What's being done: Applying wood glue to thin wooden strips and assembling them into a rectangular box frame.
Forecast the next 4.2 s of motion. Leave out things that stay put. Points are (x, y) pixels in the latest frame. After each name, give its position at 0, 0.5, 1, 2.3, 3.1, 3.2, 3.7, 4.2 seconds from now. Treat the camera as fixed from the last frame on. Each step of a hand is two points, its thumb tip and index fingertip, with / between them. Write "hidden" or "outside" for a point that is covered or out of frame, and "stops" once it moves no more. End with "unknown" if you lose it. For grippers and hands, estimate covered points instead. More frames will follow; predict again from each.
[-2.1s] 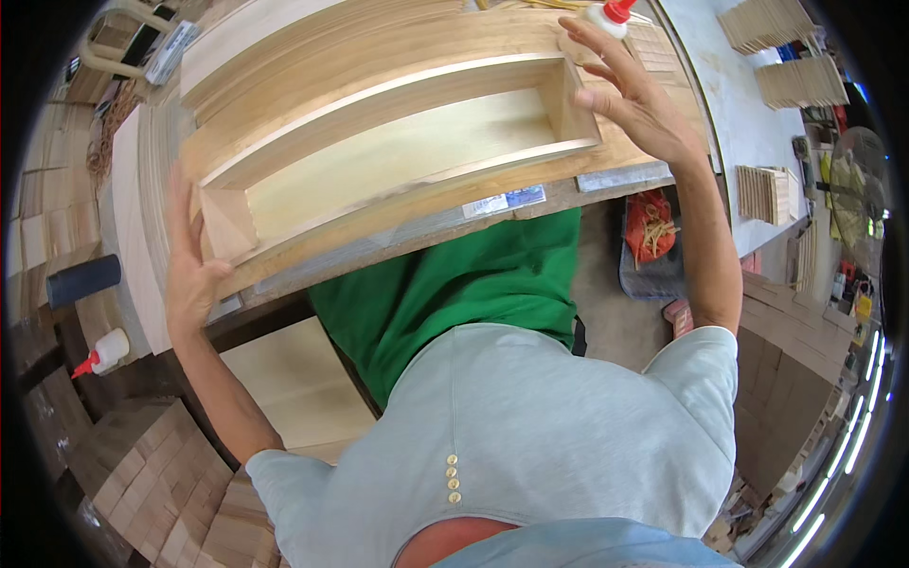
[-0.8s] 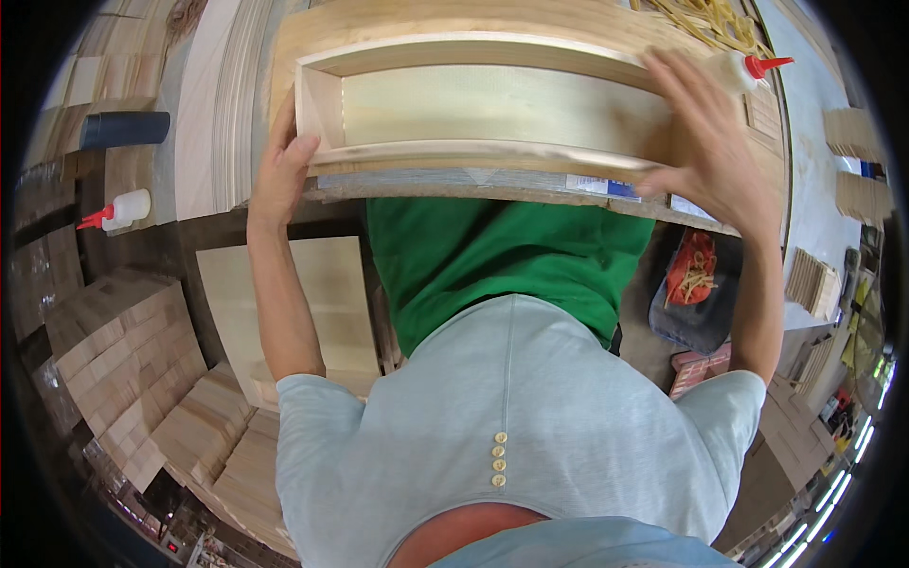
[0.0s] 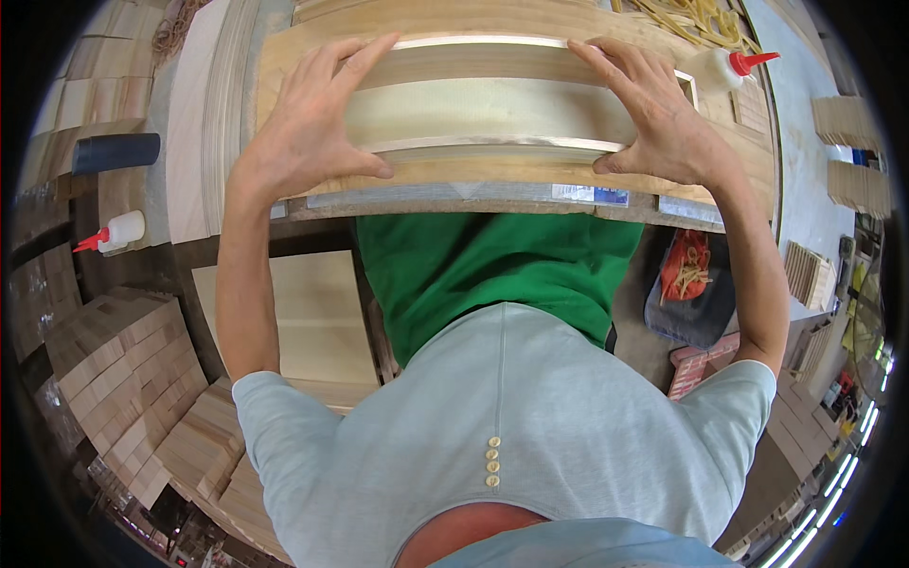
long open wooden box: (483, 99) (480, 96) (495, 97) (252, 438) (285, 465) (288, 467) (262, 418) (262, 418)
left hand: (367, 151)/(396, 39) (390, 164)/(392, 44) (393, 154)/(381, 114) (280, 402)/(272, 396) (322, 430)/(322, 431) (325, 430)/(326, 431) (307, 442)/(303, 445) (259, 69)/(244, 47)
right hand: (613, 144)/(573, 42) (604, 133)/(585, 34) (605, 58)/(600, 45) (315, 377)/(280, 373) (391, 293)/(372, 283) (391, 294)/(373, 285) (379, 296)/(360, 283) outside

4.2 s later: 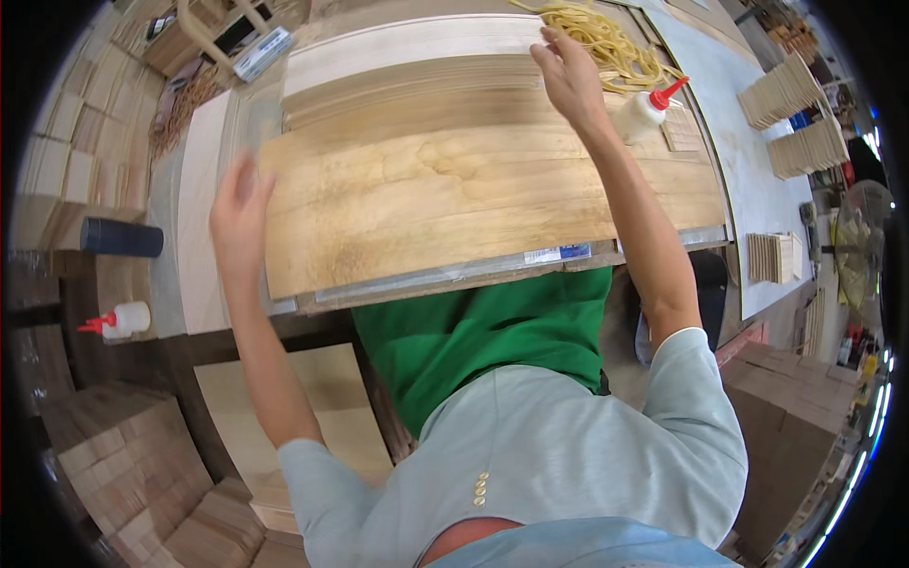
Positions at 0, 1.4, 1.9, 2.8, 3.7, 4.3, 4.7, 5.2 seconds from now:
pale grooved wooden board: (412, 47) (436, 152) stops
white glue bottle with red nozzle: (641, 115) (641, 115) (641, 115) (633, 112) (517, 148) (386, 87) (358, 93) (353, 100)
left hand: (260, 180)/(243, 159) (340, 267)/(316, 241) (347, 293)/(313, 222) (358, 273)/(323, 202) (516, 150)/(509, 131) (404, 270)/(380, 186) unknown
right hand: (524, 48)/(532, 37) (576, 214)/(588, 180) (572, 236)/(583, 181) (619, 122)/(639, 104) (560, 173)/(550, 121) (406, 78)/(402, 59) (364, 87)/(364, 65) (353, 91)/(355, 68)

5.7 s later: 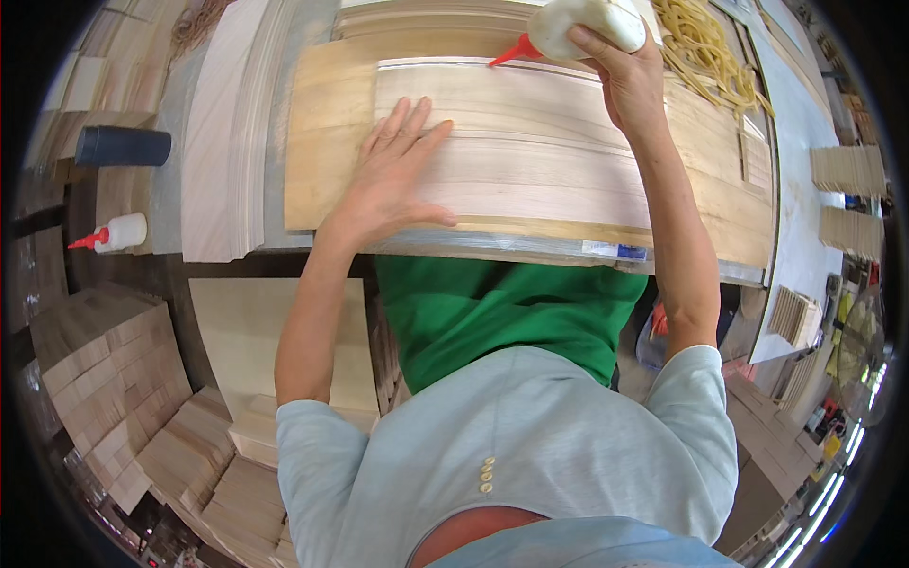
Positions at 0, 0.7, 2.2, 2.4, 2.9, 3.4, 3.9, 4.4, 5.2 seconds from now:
white glue bottle with red nozzle: (577, 26) (737, 104) (470, 93) (550, 98) (722, 154) (766, 188) (736, 152) (732, 160) (739, 221)
left hand: (446, 223)/(447, 123) (435, 222)/(440, 119) (395, 189)/(378, 91) (390, 187)/(376, 92) (377, 190)/(378, 91) (393, 191)/(410, 85) unknown
right hand: (576, 31)/(590, 0) (728, 103)/(742, 82) (464, 101)/(486, 40) (556, 106)/(570, 58) (720, 160)/(731, 133) (768, 181)/(771, 156) (741, 148)/(739, 137) (738, 155)/(736, 144) (739, 216)/(740, 202)

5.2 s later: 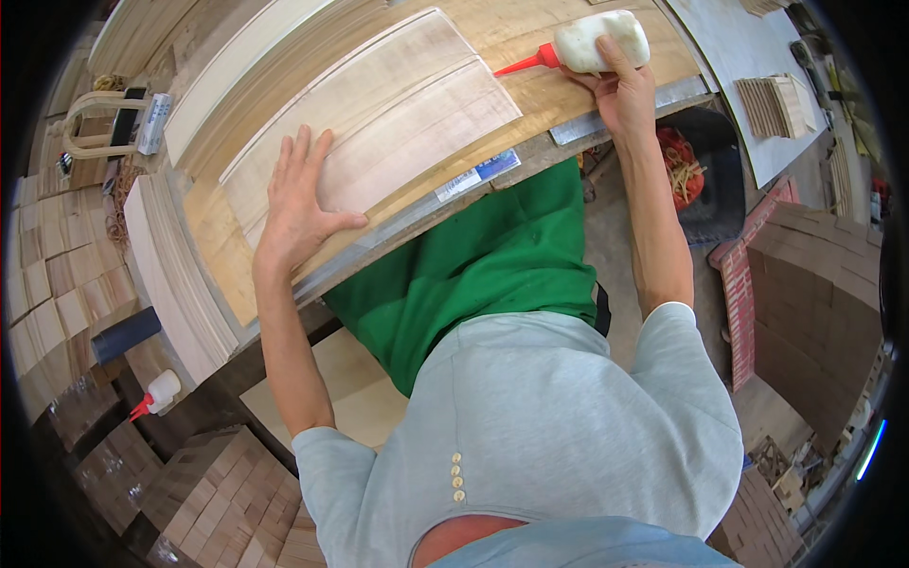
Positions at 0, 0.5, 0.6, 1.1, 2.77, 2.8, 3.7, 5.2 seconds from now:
white glue bottle with red nozzle: (594, 44) (625, 82) (623, 80) (243, 127) (180, 170) (179, 166) outside outside
thin panel with purple face: (156, 284) (156, 284) (156, 284) (156, 284) (156, 284) (156, 284) (156, 284) (287, 199)
right hand: (603, 41)/(600, 26) (635, 78)/(629, 61) (639, 78)/(632, 59) (258, 110)/(249, 75) (196, 160)/(175, 142) (195, 157)/(175, 138) outside (450, 62)/(431, 36)

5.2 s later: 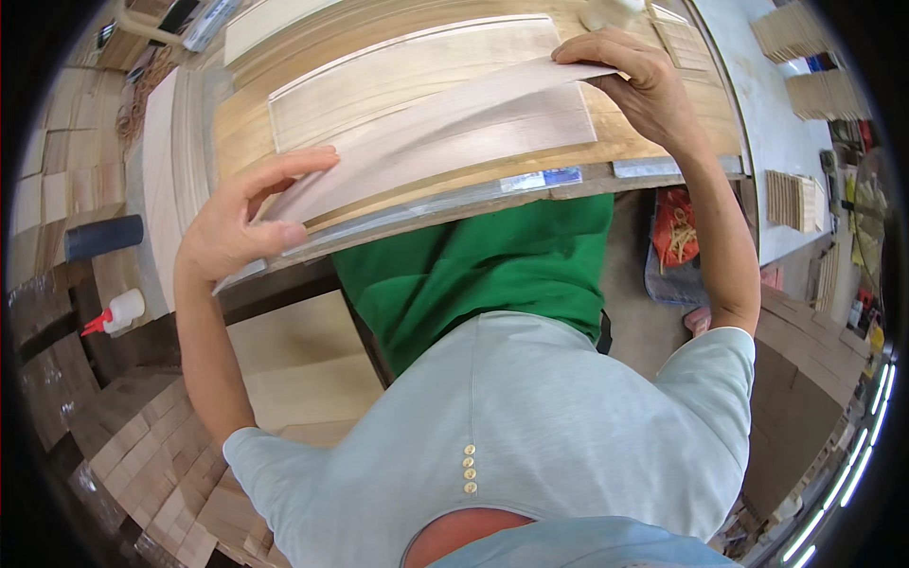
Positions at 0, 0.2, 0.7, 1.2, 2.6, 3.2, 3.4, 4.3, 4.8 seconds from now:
thin panel with purple face: (419, 125) (418, 92) (410, 94) (415, 91) (450, 87) (445, 79) (445, 78) (446, 81) (437, 92)
small square wooden end piece: (683, 44) (683, 44) (683, 44) (683, 44) (674, 68) (615, 94) (610, 93) (596, 97) (591, 103)
small square wooden end piece: hidden hidden hidden hidden (692, 33) hidden hidden hidden (669, 33)
left hand: (298, 235)/(323, 171) (271, 186)/(282, 155) (262, 171)/(265, 157) (275, 156)/(274, 142) (349, 107)/(349, 90) (356, 98)/(357, 81) (356, 99)/(358, 81) (357, 106)/(363, 82) (330, 157)/(317, 83)
right hand: (572, 73)/(564, 44) (582, 67)/(581, 54) (573, 65)/(569, 56) (583, 65)/(577, 49) (690, 83)/(693, 73) (625, 113)/(634, 95) (612, 119)/(622, 97) (592, 133)/(610, 95) (677, 62)/(672, 7)

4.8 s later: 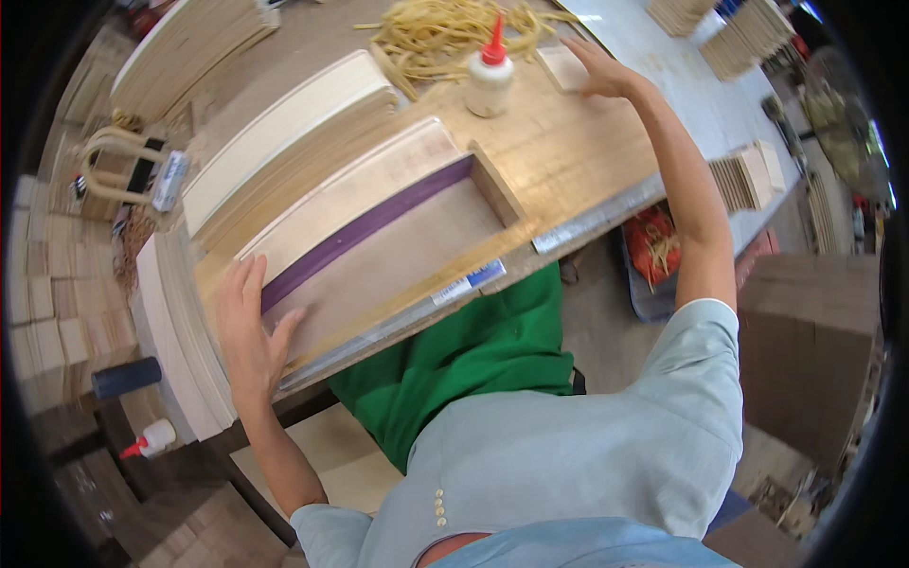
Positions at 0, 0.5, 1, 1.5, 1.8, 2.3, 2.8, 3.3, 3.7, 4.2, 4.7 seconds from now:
pale grooved wooden board: (344, 192) (344, 192) (344, 192) (344, 192) (344, 192) (344, 192) (349, 193) (302, 181) (148, 258) (285, 227) (367, 242)
small square wooden end piece: (496, 186) (496, 186) (478, 199) (507, 181) (500, 189) (491, 195) stops
small square wooden end piece: (564, 67) (605, 89) (288, 327) (242, 357) (244, 354) (242, 353) (245, 356) (248, 359) (248, 359) hidden hidden
left hand: (290, 315)/(259, 262) (329, 349)/(296, 307) (300, 346)/(267, 326) (248, 360)/(232, 345) (251, 353)/(235, 342) (261, 367)/(215, 341) (303, 245)/(290, 207) (235, 212)/(232, 200) (124, 292)/(126, 258) (319, 408)/(272, 375) (286, 379)/(250, 286)
right hand: (581, 93)/(558, 38) (596, 115)/(606, 51) (429, 270)/(385, 188) (492, 156)/(476, 127) (491, 159)/(474, 133) (495, 160)/(482, 125) (567, 158)/(564, 122) (586, 177)/(579, 143) (371, 339)/(309, 237) (488, 283)/(428, 166) (533, 225)/(480, 120)

